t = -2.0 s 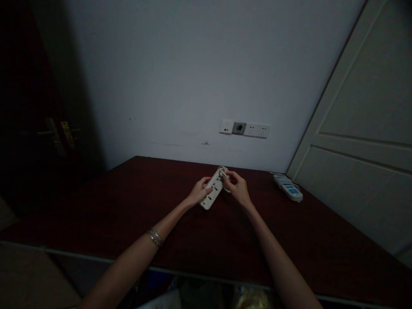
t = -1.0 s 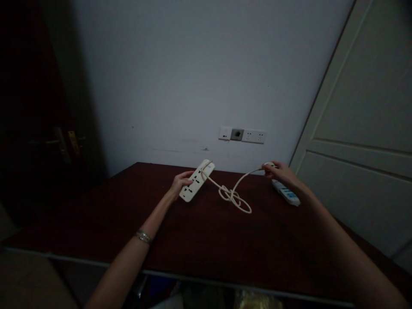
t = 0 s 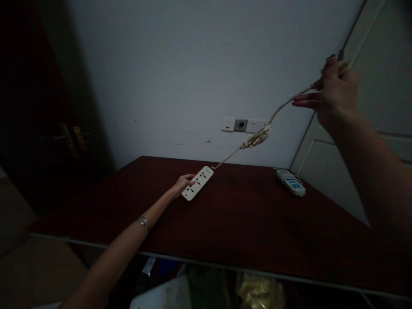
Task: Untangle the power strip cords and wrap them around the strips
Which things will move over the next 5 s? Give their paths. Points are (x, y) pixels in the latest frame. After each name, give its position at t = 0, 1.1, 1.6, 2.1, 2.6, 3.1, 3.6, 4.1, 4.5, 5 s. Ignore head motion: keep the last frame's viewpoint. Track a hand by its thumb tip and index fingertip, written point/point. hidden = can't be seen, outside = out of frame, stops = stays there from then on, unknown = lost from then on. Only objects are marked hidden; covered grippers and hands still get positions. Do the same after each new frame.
white power strip with cord: (198, 183) (207, 193) (206, 196) (205, 195) (206, 195) (205, 195) (205, 195) (205, 193) (206, 191) (207, 189)
left hand: (196, 183)/(196, 176) (214, 202)/(205, 187) (215, 200)/(206, 194) (204, 173)/(208, 165) (207, 180)/(222, 168) (210, 165)/(214, 168) (208, 164)/(209, 160) (215, 156)/(211, 149) (215, 156)/(214, 149) (218, 161)/(218, 151)
right hand: (330, 62)/(315, 71) (256, 88)/(257, 95) (246, 94)/(245, 100) (249, 116)/(245, 128) (254, 139)/(252, 146) (240, 160)/(242, 158) (233, 163)/(241, 161) (233, 147)/(243, 146) (233, 149)/(241, 146) (232, 151)/(239, 147)

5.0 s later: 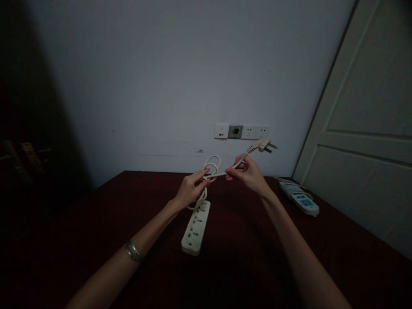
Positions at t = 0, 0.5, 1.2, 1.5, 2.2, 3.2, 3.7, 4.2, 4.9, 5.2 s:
left hand: (210, 182)/(210, 169) (209, 185)/(215, 171) (206, 179)/(202, 176) (214, 183)/(209, 173) (212, 184)/(209, 176) (214, 187)/(210, 177) (213, 185)/(212, 175) (214, 184)/(208, 180) (218, 188)/(212, 184) (215, 185)/(210, 180)
right hand: (227, 171)/(237, 164) (225, 170)/(234, 163) (234, 159)/(244, 159) (233, 159)/(243, 160) (227, 164)/(238, 161) (220, 169)/(231, 164) (215, 172)/(220, 169) (234, 159)/(241, 153) (223, 167)/(227, 161) (216, 176)/(218, 174)

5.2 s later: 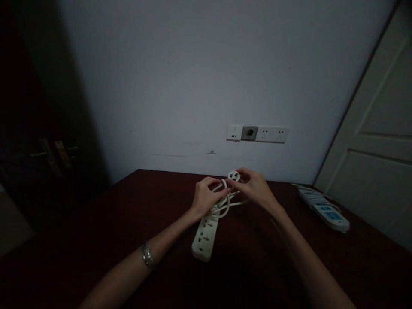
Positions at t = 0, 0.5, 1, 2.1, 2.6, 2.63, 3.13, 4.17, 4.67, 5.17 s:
white power strip with cord: (205, 233) (206, 232) (206, 232) (204, 234) (204, 234) (205, 234) (205, 234) (168, 189) (151, 190) (164, 204)
left hand: (229, 189)/(223, 184) (226, 188)/(224, 181) (216, 184)/(220, 181) (214, 179)/(215, 181) (217, 178)/(214, 176) (217, 178)/(214, 176) (211, 192)/(202, 184) (175, 195)/(181, 168) (161, 194)/(167, 173) (176, 197)/(175, 194)
right hand: (230, 181)/(232, 178) (225, 182)/(224, 179) (221, 187)/(221, 178) (234, 184)/(237, 186) (211, 190)/(208, 186) (210, 191)/(207, 187) (223, 164)/(224, 164) (335, 150)/(341, 155) (409, 159)/outside outside

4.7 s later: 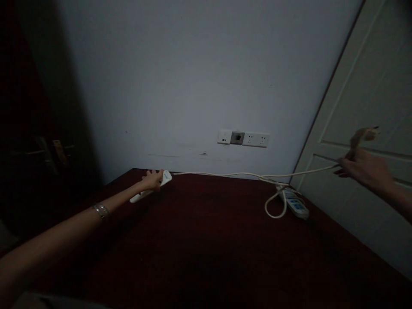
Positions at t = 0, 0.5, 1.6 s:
white power strip with cord: (151, 186) (163, 197) (181, 219)
left hand: (158, 190)/(163, 172) (172, 193)/(170, 191) (190, 215)/(192, 207)
right hand: (340, 162)/(344, 167) (338, 143)/(341, 142) (257, 138)/(264, 139)

